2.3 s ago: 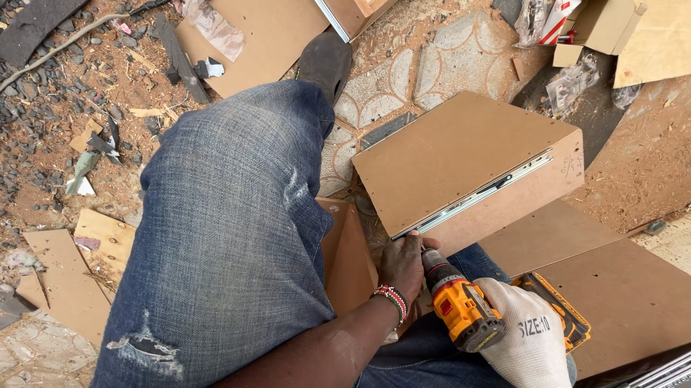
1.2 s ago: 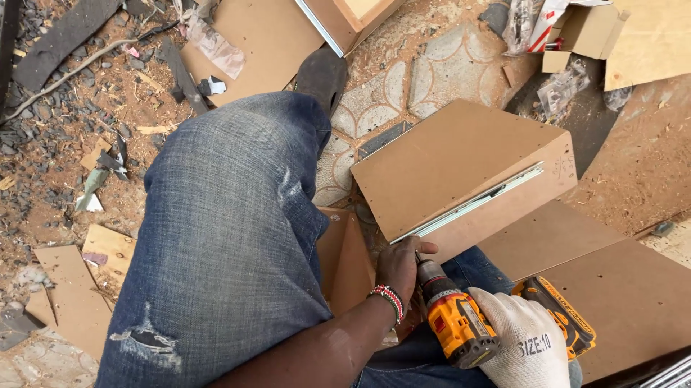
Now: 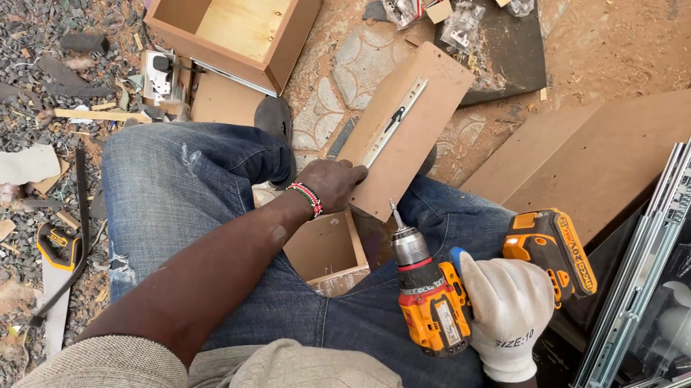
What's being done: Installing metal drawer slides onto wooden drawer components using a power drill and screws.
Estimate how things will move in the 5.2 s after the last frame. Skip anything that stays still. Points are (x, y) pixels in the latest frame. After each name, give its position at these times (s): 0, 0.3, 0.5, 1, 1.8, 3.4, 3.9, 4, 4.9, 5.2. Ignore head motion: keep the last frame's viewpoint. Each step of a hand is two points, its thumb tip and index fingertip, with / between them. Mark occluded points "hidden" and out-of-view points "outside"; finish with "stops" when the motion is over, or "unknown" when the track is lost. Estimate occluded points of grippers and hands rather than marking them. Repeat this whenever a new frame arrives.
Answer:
orange cordless drill: (437, 302) (436, 301) (431, 299) (424, 300) (419, 295) (423, 312) (422, 313) (415, 318) stops
metal drawer slide rail: (389, 129) (388, 131) (384, 133) (386, 124) (384, 124) (382, 156) (393, 169) stops
left hand: (348, 186)/(355, 179) (348, 183)/(346, 182) (344, 183)/(344, 179) (345, 185)/(342, 178) (347, 185)/(346, 175) (404, 95)/(419, 76) (352, 162)/(365, 178) (353, 169)/(365, 186) (362, 211)/(370, 205) (364, 214)/(370, 208)
right hand: (458, 268)/(459, 256) (455, 268)/(458, 253) (452, 268)/(457, 252) (445, 270)/(449, 252) (444, 267)/(446, 248) (450, 344)/(449, 328) (450, 288)/(444, 266) (447, 293)/(439, 272) (435, 292)/(436, 272) (434, 293)/(440, 277)

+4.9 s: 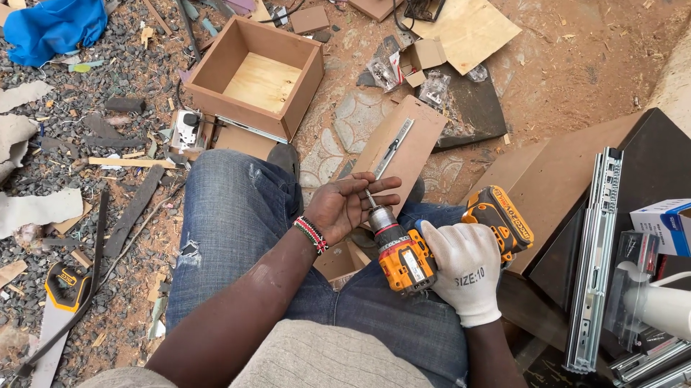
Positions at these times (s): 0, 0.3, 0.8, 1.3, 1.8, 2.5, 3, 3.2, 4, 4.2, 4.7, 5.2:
orange cordless drill: (408, 259) (408, 258) (405, 259) (399, 248) (399, 244) (407, 231) (425, 223) (431, 221) (426, 235) (421, 238) (415, 241) (404, 238)
left hand: (363, 181)/(370, 175) (365, 185)/(370, 178) (375, 198)/(380, 195) (372, 213)/(378, 209) (366, 208)/(377, 203) (369, 221)/(373, 226) (377, 182)/(357, 175) (374, 186)/(359, 181) (371, 185)/(357, 185) stops
right hand: (422, 239)/(423, 222) (422, 239)/(425, 226) (429, 249)/(420, 228) (421, 245)/(406, 222) (420, 244)/(404, 216) (422, 232)/(411, 202) (425, 222)/(431, 201) (429, 219)/(435, 198) (424, 235)/(429, 212) (422, 240)/(427, 214) (421, 240)/(421, 222) (410, 238)/(405, 218)

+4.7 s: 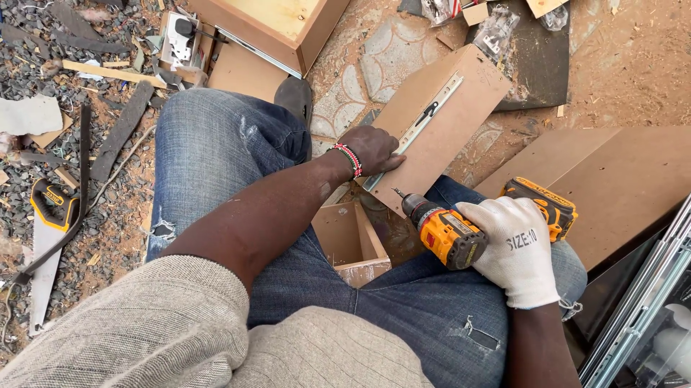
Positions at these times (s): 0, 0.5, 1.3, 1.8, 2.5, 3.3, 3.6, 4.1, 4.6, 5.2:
orange cordless drill: (450, 235) (439, 230) (438, 231) (438, 231) (439, 231) (439, 231) (439, 231) (439, 229) (449, 214) (442, 219)
left hand: (399, 156)/(385, 155) (399, 158)/(385, 157) (401, 159)/(387, 155) (399, 159)/(388, 156) (401, 159)/(388, 156) (403, 158)/(389, 156) (404, 160)/(389, 155) (410, 149)/(382, 152) (370, 155)/(385, 170) (383, 160)/(402, 171)
right hand: (458, 234)/(462, 213) (446, 231)/(444, 206) (447, 233)/(446, 213) (443, 232)/(445, 211) (446, 233)/(449, 215) (446, 231)/(448, 216) (447, 232)/(450, 218) (448, 231)/(448, 209) (448, 213)/(454, 190) (443, 217)/(452, 202)

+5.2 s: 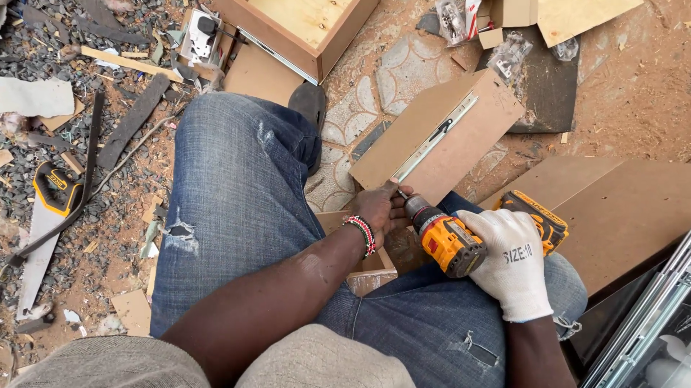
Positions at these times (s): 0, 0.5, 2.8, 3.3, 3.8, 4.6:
orange cordless drill: (451, 242) (445, 238) hidden hidden (453, 277) (453, 277)
left hand: (393, 176)/(410, 188) (397, 194)/(412, 193) (396, 202)/(415, 200) stops
right hand: (453, 241)/(462, 227) (458, 242)/(453, 209) unknown

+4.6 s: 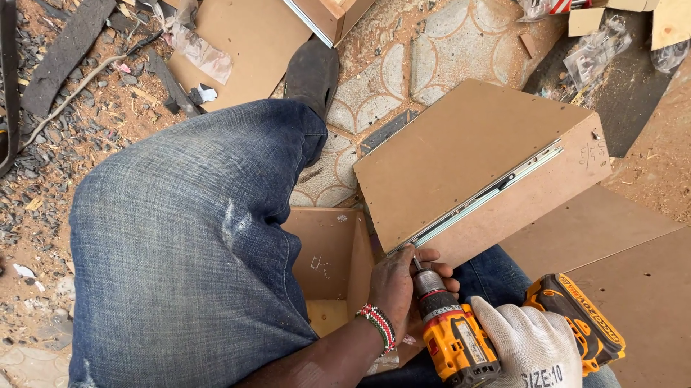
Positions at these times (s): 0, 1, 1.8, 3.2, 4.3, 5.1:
orange cordless drill: (460, 342) (460, 331) stops
metal drawer slide rail: (482, 198) (473, 194) (476, 193) (480, 192) (480, 188) (479, 184)
right hand: (473, 346)/(475, 303) (477, 351)/(468, 306) (471, 349)/(465, 320) (468, 353)/(470, 321) (463, 351)/(469, 328) (461, 349)/(465, 328)

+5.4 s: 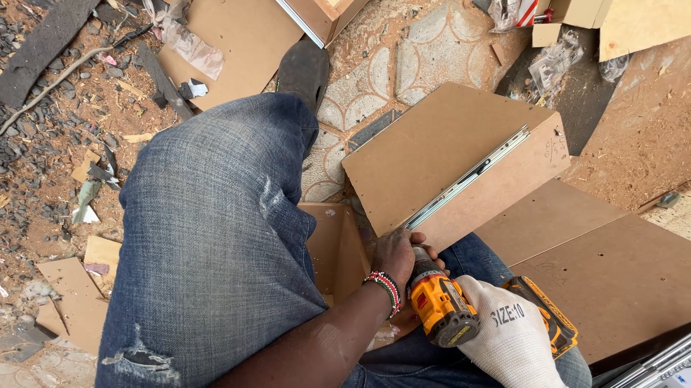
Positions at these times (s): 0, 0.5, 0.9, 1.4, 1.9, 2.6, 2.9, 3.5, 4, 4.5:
orange cordless drill: (444, 306) (444, 306) (443, 305) (446, 293) (452, 276) (445, 271) (446, 273) (445, 271) stops
left hand: (406, 241)/(421, 235) (406, 241)/(423, 234) (407, 240)/(423, 234) (403, 229)/(420, 237) (401, 243)/(398, 199) (392, 226)/(399, 195) (393, 225)/(384, 197) (395, 224)/(385, 213) (393, 221)/(390, 210) (394, 219)/(392, 211)
right hand: (452, 325)/(452, 306) (450, 324)/(450, 302) (450, 323)/(450, 299) (459, 313)/(455, 291) (471, 301)/(463, 285) (463, 294)/(458, 276) stops

